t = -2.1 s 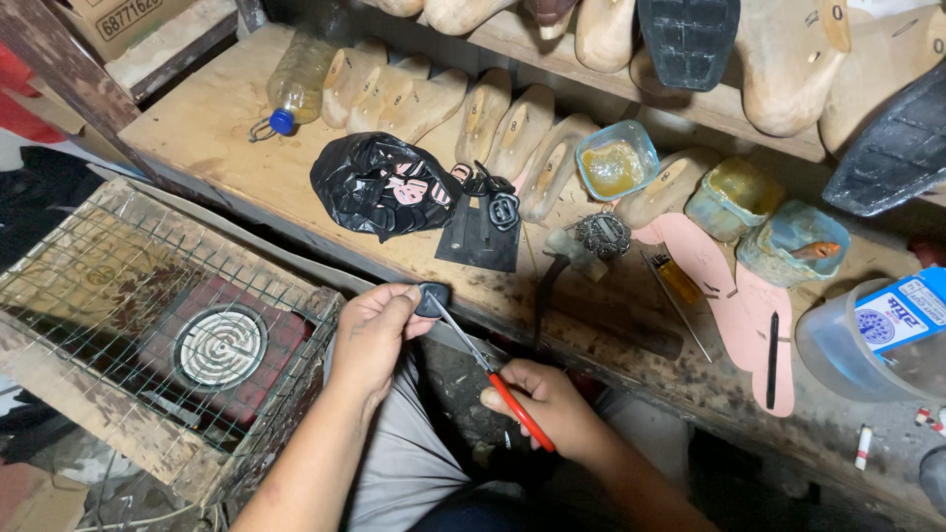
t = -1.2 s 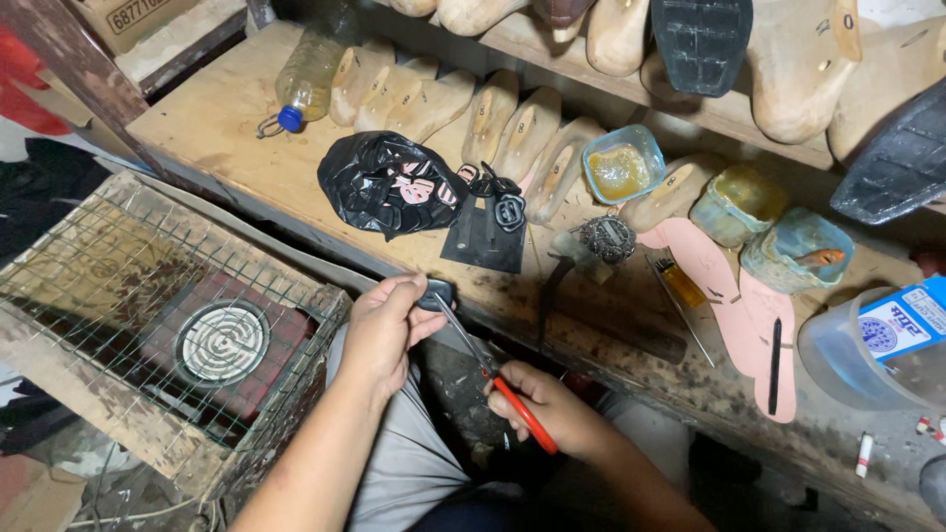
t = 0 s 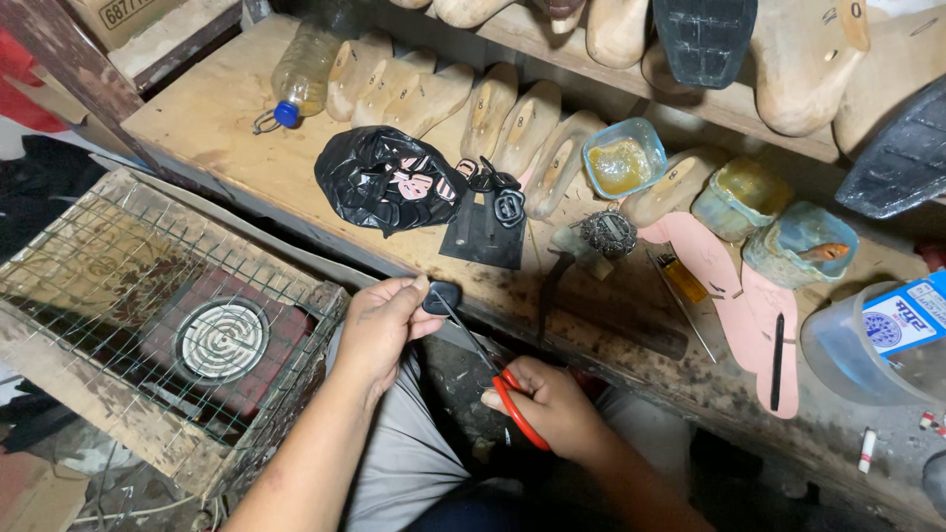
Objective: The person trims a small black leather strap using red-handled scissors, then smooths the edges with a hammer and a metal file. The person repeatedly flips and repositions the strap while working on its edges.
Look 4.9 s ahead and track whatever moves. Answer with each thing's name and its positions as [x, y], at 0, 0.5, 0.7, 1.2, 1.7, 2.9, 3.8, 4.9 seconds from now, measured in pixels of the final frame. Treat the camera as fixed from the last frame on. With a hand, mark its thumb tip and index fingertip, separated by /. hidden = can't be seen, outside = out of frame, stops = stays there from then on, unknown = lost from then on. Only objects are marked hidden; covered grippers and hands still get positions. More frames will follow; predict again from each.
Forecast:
red-handled scissors: [498, 375] [526, 329] [550, 250] [542, 241] stops
small black leather buckle piece: [440, 297] [403, 288] [422, 303] [468, 269] [489, 271] [484, 321] [490, 312] [478, 326]
left hand: [420, 282]/[437, 291] [383, 278]/[400, 282] [420, 306]/[422, 294] [460, 274]/[462, 257] [487, 281]/[494, 260] [483, 335]/[484, 306] [468, 322]/[484, 319] [476, 339]/[482, 311]
right hand: [487, 400]/[503, 398] [529, 348]/[556, 330] [551, 276]/[568, 257] [505, 266]/[506, 258] [505, 269]/[505, 257] [506, 330]/[496, 315] [491, 331]/[481, 335] [496, 348]/[493, 327]

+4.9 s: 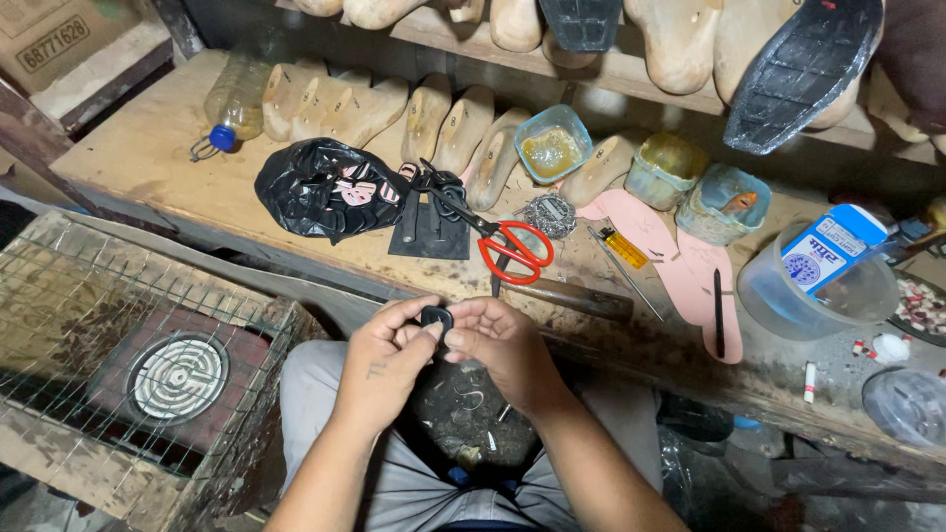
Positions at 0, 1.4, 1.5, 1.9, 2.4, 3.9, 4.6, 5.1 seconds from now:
small black leather buckle piece: [436, 319] [441, 284] [441, 284] [438, 285] [435, 286] [442, 288] [449, 293] [427, 274]
wooden-handled cobbler's hammer: [538, 291] [525, 295] [523, 290] [488, 280] [469, 280] [513, 300] [503, 327] [501, 290]
left hand: [436, 332]/[439, 304] [437, 301]/[442, 286] [436, 300]/[439, 284] [436, 299]/[434, 281] [435, 301]/[412, 263] [432, 291]/[432, 272] [448, 313]/[443, 294] [422, 288]/[422, 280]
right hand: [455, 337]/[451, 318] [536, 307]/[537, 303] [527, 305]/[528, 297] [499, 305]/[493, 265] [483, 307]/[475, 266] [491, 317]/[491, 321] [465, 325]/[458, 330] [504, 322]/[499, 314]

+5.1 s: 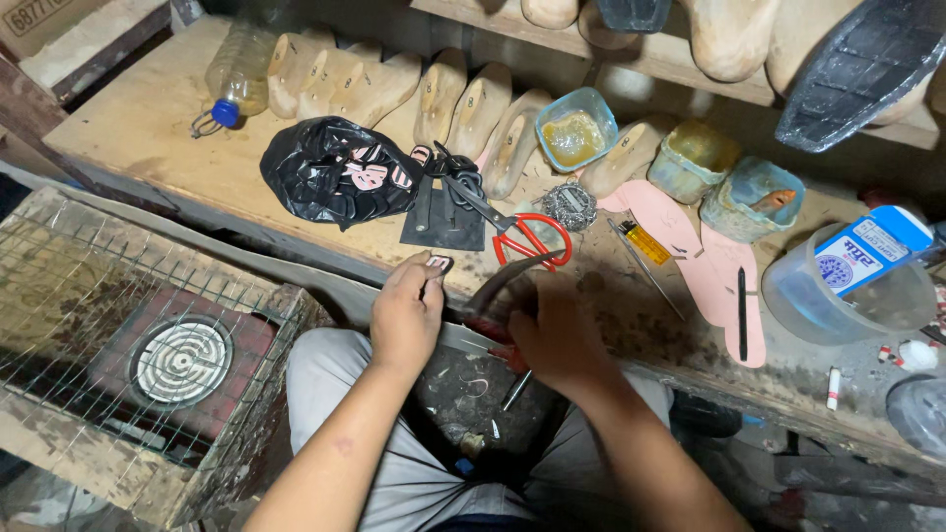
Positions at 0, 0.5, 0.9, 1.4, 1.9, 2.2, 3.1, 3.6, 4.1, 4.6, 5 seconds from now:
wooden-handled cobbler's hammer: [517, 284] [470, 256] [454, 253] [474, 256] [511, 263] [536, 306] [524, 321] [494, 263] [487, 257] [518, 280] [515, 278]
left hand: [433, 278]/[433, 270] [438, 283]/[424, 257] [438, 285]/[426, 255] [440, 287]/[426, 253] [422, 253]/[431, 242] [436, 274]/[437, 269] [437, 287]/[437, 281] [447, 285]/[444, 270] [448, 270]/[443, 252] [440, 272]/[442, 252] [457, 301]/[451, 268]
right hand: [519, 317]/[514, 308] [475, 279]/[465, 255] [478, 272]/[452, 246] [474, 274]/[468, 259] [518, 278]/[522, 245] [511, 316]/[503, 296] [501, 325]/[494, 318] [485, 274]/[486, 265] [474, 272]/[478, 253] [501, 282]/[505, 265] [494, 277]/[499, 264]

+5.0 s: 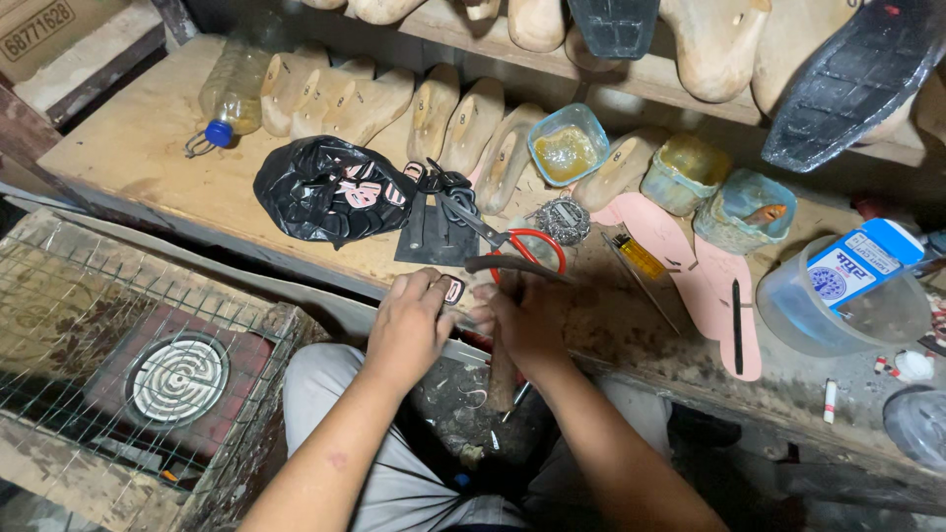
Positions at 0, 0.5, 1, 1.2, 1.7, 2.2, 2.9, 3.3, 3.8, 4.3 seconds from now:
small black leather buckle piece: [451, 288] [436, 284] [445, 288] [444, 291] [463, 328] [484, 377] [457, 344] [452, 349] [440, 292] [452, 308]
wooden-handled cobbler's hammer: [510, 293] [523, 314] [504, 333] [513, 334] [528, 364] [556, 379] [562, 379] [533, 395] [523, 295] [515, 324]
left hand: [452, 317]/[446, 284] [427, 285]/[432, 283] [441, 298]/[444, 290] [419, 290]/[435, 289] [441, 336]/[450, 308] [467, 384]/[486, 342] [439, 349]/[447, 321] [436, 356]/[449, 329] [430, 301]/[437, 282] [443, 310]/[452, 293]
right hand: [489, 292]/[494, 279] [499, 328]/[497, 322] [481, 342]/[477, 305] [491, 337]/[485, 327] [493, 366]/[486, 336] [515, 401]/[507, 372] [518, 394]/[515, 368] [492, 401]/[503, 376] [510, 327]/[524, 296] [504, 307]/[506, 313]

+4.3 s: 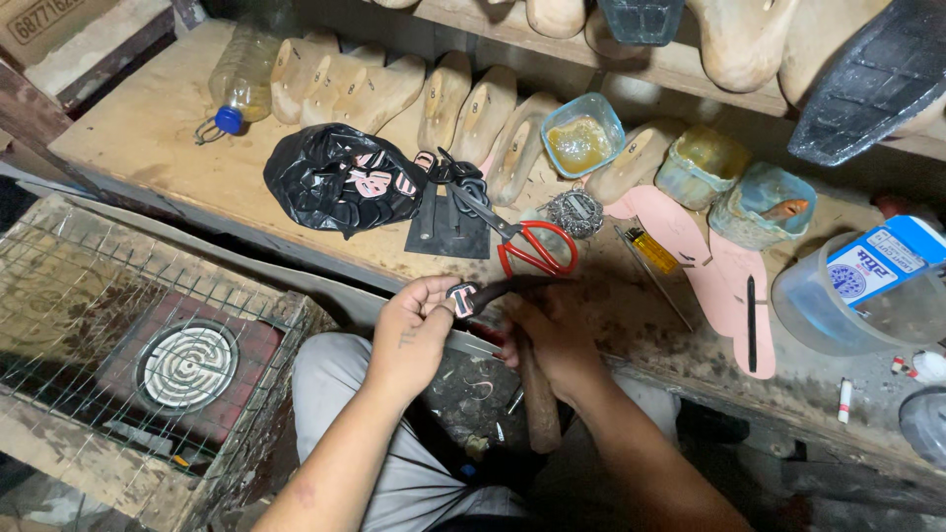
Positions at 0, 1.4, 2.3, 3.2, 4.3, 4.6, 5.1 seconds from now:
small black leather buckle piece: [461, 300] [460, 302] [443, 280] [447, 280] [452, 307] [442, 299] [449, 306]
wooden-handled cobbler's hammer: [525, 318] [507, 319] [474, 267] [472, 276] [540, 310] [550, 335] [505, 399]
left hand: [452, 302]/[462, 285] [447, 299]/[449, 296] [434, 280]/[435, 279] [442, 285]/[425, 280] [439, 315]/[441, 292] [433, 309]/[430, 285] [438, 318]/[444, 293]
right hand: [514, 300]/[516, 306] [478, 340]/[494, 328] [480, 288]/[468, 270] [485, 300]/[472, 283] [526, 311]/[525, 299] [516, 344]/[517, 298] [483, 389]/[469, 334]

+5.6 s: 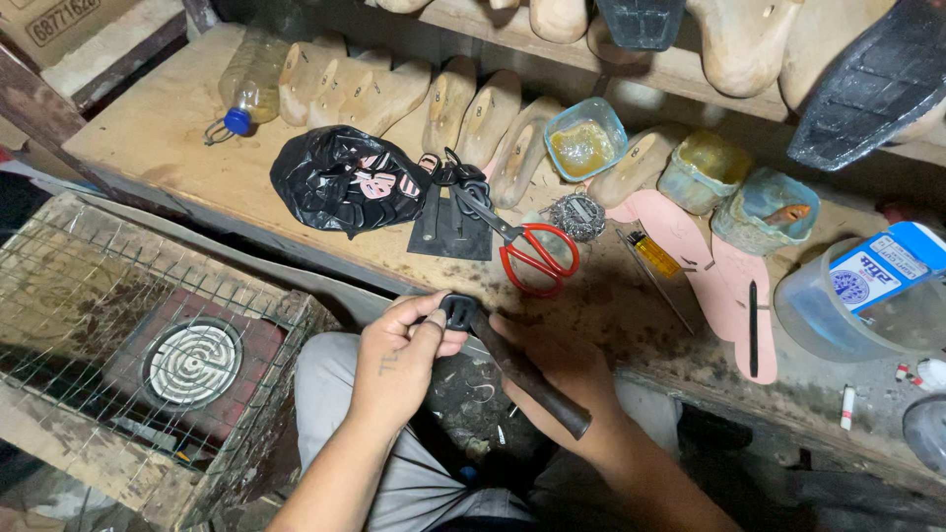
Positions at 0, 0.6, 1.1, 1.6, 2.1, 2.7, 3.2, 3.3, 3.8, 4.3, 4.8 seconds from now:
small black leather buckle piece: [458, 310] [463, 336] [482, 336] [473, 348] [460, 369] [465, 371] [472, 374] [471, 376] [477, 380] [454, 332] [457, 287]
wooden-handled cobbler's hammer: [529, 375] [520, 377] [543, 332] [534, 350] [523, 373] [523, 362] [519, 360] [519, 360] [528, 363] [538, 328] [506, 275]
left hand: [440, 316]/[452, 296] [456, 338]/[467, 328] [459, 360]/[475, 341] [459, 358]/[470, 324] [455, 367]/[445, 320] [456, 370]/[443, 324] [463, 379]/[451, 337] [464, 379]/[452, 341] [465, 374]/[472, 357] [444, 326]/[451, 314] [445, 274]/[450, 270]
right hand: [507, 371]/[500, 319] [499, 388]/[489, 340] [506, 339]/[503, 320] [486, 363]/[491, 344] [484, 365]/[486, 357] [497, 359]/[487, 365] [492, 360]/[495, 374] [487, 364]/[492, 382] [491, 367]/[488, 383] [512, 327]/[502, 326] [497, 292]/[508, 286]

